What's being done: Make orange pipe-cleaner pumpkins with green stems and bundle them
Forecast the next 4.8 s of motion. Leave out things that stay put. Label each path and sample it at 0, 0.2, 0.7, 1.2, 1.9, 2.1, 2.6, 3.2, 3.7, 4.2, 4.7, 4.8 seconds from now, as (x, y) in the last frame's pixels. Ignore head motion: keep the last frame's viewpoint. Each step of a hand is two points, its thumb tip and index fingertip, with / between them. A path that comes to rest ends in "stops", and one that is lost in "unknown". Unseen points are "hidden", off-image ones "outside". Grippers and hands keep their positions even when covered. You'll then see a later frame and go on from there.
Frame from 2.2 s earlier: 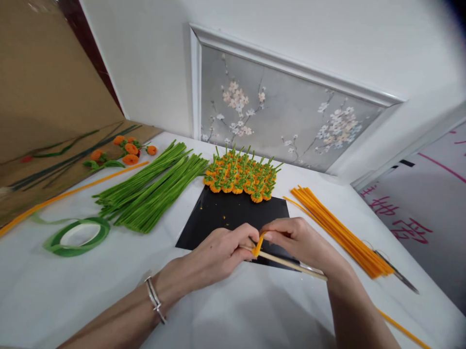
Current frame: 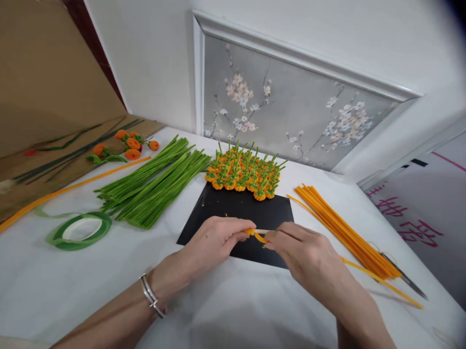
thin wooden stick: (262, 232) (264, 244) (287, 246) (265, 234) (286, 247) (274, 226) (267, 232) (288, 261) (272, 209) (275, 219) stops
orange pipe cleaner: (258, 238) (257, 243) (260, 240) (261, 242) (261, 240) (260, 237) (263, 238) (269, 253) (261, 216) (255, 227) (256, 232) (257, 231)
left hand: (245, 233)/(258, 230) (249, 242)/(261, 244) (250, 240)/(267, 229) (247, 234)/(261, 230) (251, 240)/(267, 234) (242, 229)/(261, 220) (245, 231)/(262, 229) (253, 247)/(273, 247) (249, 225)/(255, 214) (243, 234)/(245, 239) (259, 243)/(261, 242) (258, 240)/(262, 244)
right hand: (271, 242)/(267, 248) (269, 235)/(266, 241) (266, 243)/(272, 258) (273, 247)/(273, 258) (268, 238)/(278, 256) (266, 250)/(275, 265) (278, 239)/(273, 245) (274, 238)/(276, 248) (271, 226)/(262, 213) (265, 220)/(272, 244) (270, 220)/(276, 244) (270, 220)/(275, 244)

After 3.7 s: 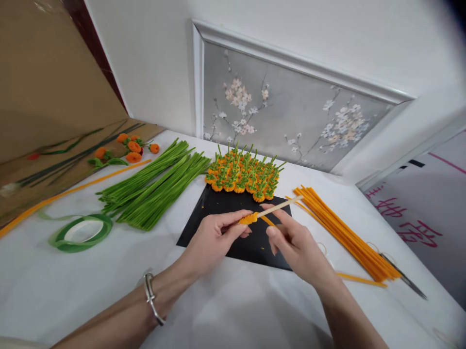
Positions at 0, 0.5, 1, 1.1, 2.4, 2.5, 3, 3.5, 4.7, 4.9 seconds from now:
thin wooden stick: (269, 210) (273, 220) (273, 220) (274, 220) (256, 226) (253, 224) (260, 244) (271, 253) stops
orange pipe cleaner: (259, 217) (254, 228) (255, 233) (255, 232) (252, 237) (252, 237) (255, 240) (258, 249) (263, 246) (263, 249)
left hand: (247, 226)/(254, 215) (242, 235)/(243, 240) (257, 244)/(259, 243) (256, 241)/(261, 245) (244, 233)/(251, 234) (243, 231)/(250, 233) (251, 245)/(254, 253) (257, 252)/(263, 243) (255, 251)/(257, 256) (256, 252)/(260, 253)
right hand: (269, 227)/(261, 215) (263, 221)/(270, 245) (268, 221)/(274, 244) (268, 221)/(273, 245) (260, 248)/(258, 256) (263, 250)/(260, 257) (264, 233)/(259, 234) (265, 242)/(276, 259) (271, 229)/(271, 237) (268, 233)/(284, 251)

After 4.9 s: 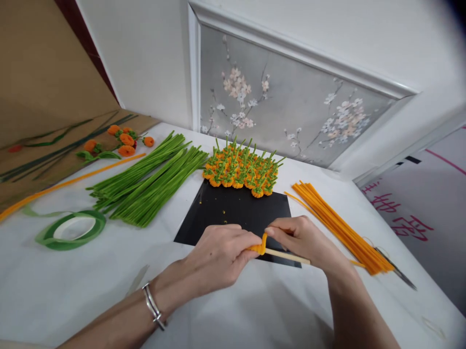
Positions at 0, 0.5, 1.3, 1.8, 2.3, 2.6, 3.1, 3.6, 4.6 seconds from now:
thin wooden stick: (272, 252) (264, 230) (271, 249) (272, 242) (257, 217) (265, 198) (257, 210) (261, 218) (257, 195)
orange pipe cleaner: (262, 245) (259, 242) (265, 242) (262, 242) (255, 225) (259, 205) (256, 211) (257, 211) (256, 207)
left hand: (256, 249)/(259, 250) (247, 233)/(258, 229) (254, 247)/(258, 250) (252, 241)/(268, 235) (246, 221)/(254, 226) (254, 205)/(257, 211) (255, 213)/(259, 216) (252, 218)/(251, 221) (249, 198)/(255, 198)
right hand: (268, 229)/(283, 247) (267, 263)/(275, 277) (272, 228)/(265, 229) (265, 244)/(275, 263) (262, 211)/(260, 226) (267, 207)/(261, 217) (270, 211)/(259, 211) (264, 201)/(259, 202) (271, 220)/(266, 234)

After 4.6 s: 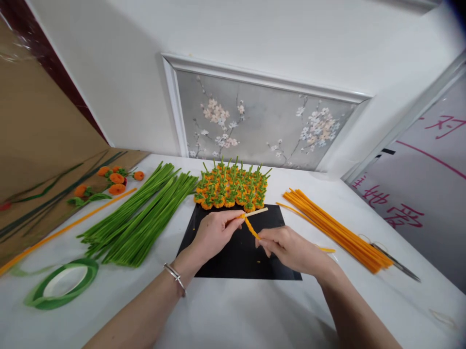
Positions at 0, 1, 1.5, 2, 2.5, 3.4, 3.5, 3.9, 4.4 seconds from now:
thin wooden stick: (249, 214) (268, 242) (266, 233) (261, 229) (263, 230) (260, 229) (260, 231) (257, 227) (253, 226)
orange pipe cleaner: (250, 227) (263, 233) (257, 233) (262, 239) (264, 246) (262, 244) (262, 243) (260, 244) (254, 233)
left hand: (242, 219)/(248, 218) (261, 242)/(258, 244) (257, 234)/(263, 232) (253, 230)/(257, 228) (254, 230)/(256, 233) (251, 233)/(258, 235) (253, 234)/(256, 239) (249, 229)/(250, 238) (248, 229)/(252, 231)
right hand: (265, 238)/(263, 253) (269, 220)/(267, 229) (271, 237)/(267, 246) (263, 226)/(259, 224) (256, 234)/(256, 224) (263, 228)/(263, 236) (262, 229)/(262, 238) (258, 228)/(258, 219) (266, 236)/(261, 241)

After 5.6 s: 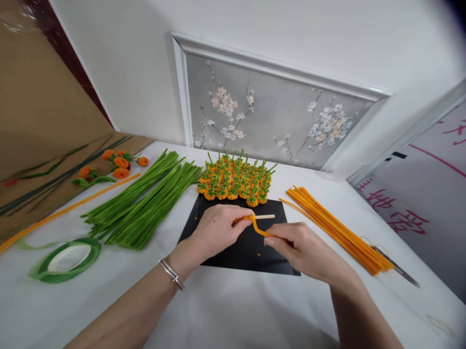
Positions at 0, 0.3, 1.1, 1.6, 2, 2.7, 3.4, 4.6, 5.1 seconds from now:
thin wooden stick: (258, 217) (269, 232) (261, 214) (261, 212) (263, 224) (269, 227) (268, 231) stops
orange pipe cleaner: (256, 227) (265, 229) (257, 222) (257, 221) (260, 227) (259, 228) (263, 232) stops
left hand: (249, 219)/(257, 219) (255, 232)/(261, 232) (249, 220)/(260, 203) (254, 221)/(258, 212) (256, 228)/(259, 230) (260, 231)/(263, 225) (257, 233)/(260, 236) stops
right hand: (268, 237)/(277, 252) (275, 217)/(273, 223) (266, 240)/(272, 253) (267, 239)/(277, 253) (270, 227)/(265, 234) (269, 230)/(276, 243) (274, 225)/(270, 232) (275, 227)/(277, 240) (277, 228)/(279, 239)

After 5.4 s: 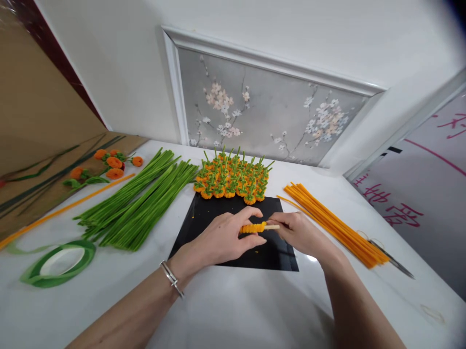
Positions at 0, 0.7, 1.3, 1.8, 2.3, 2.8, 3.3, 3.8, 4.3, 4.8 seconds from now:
thin wooden stick: (268, 227) (259, 219) (267, 232) (264, 223) (259, 222) (267, 232) (258, 215) (258, 223) (260, 231) (256, 220)
orange pipe cleaner: (256, 228) (257, 226) (262, 228) (259, 225) (256, 225) (263, 229) (254, 218) (256, 225) (264, 230) (258, 221)
left hand: (260, 239)/(264, 219) (249, 222)/(257, 224) (261, 234)/(253, 241) (256, 226)/(264, 224) (252, 225)/(258, 224) (261, 234)/(260, 237) (251, 220)/(257, 212) (251, 225)/(258, 223) (262, 234)/(264, 234) (254, 223)/(261, 218)
right hand: (274, 224)/(276, 237) (266, 244)/(287, 256) (269, 219)/(269, 230) (264, 238)/(274, 250) (266, 234)/(267, 244) (267, 213)/(268, 218) (266, 227)/(267, 239) (267, 225)/(264, 232) (270, 217)/(269, 224) (266, 233)/(276, 245)

